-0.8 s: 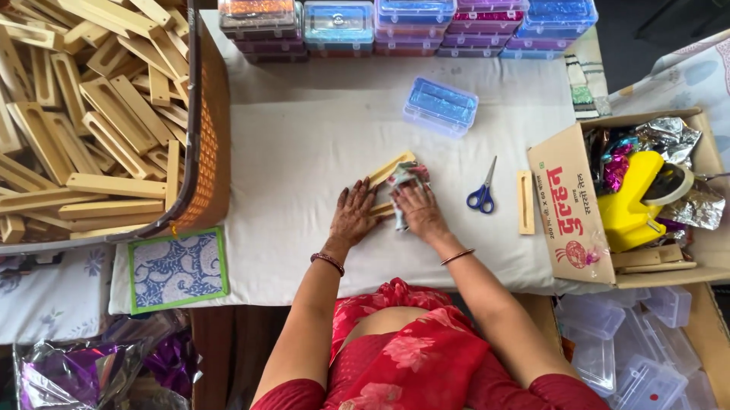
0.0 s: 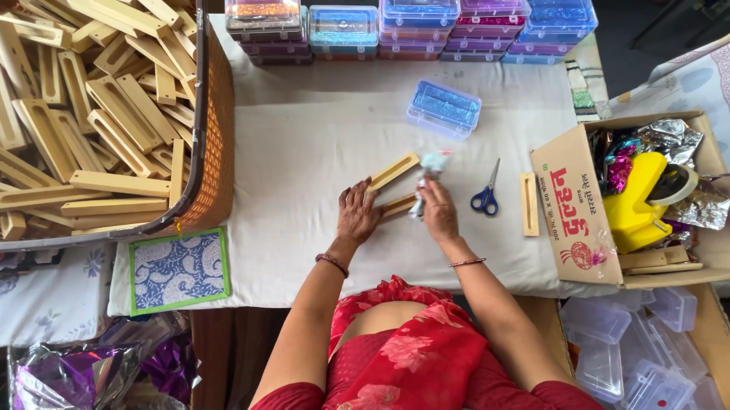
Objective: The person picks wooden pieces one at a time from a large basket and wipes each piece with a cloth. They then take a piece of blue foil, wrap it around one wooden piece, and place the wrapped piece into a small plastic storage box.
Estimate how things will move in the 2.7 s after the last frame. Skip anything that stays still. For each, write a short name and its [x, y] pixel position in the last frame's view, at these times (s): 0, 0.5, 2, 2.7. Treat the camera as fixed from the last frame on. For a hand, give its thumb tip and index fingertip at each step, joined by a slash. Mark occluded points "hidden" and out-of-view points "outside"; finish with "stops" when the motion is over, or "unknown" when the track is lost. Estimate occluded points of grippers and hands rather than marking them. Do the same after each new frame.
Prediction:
patterned wiping cloth: [428, 177] [438, 171] [385, 175] [391, 177]
slotted wooden piece: [397, 206] [412, 196] [454, 187] [454, 187]
left hand: [385, 209]/[376, 192] [373, 186]/[372, 181] [356, 182]/[369, 186] [360, 181]/[369, 186]
right hand: [422, 195]/[418, 186] [433, 187]/[429, 179] [385, 199]/[374, 182] [386, 194]/[382, 170]

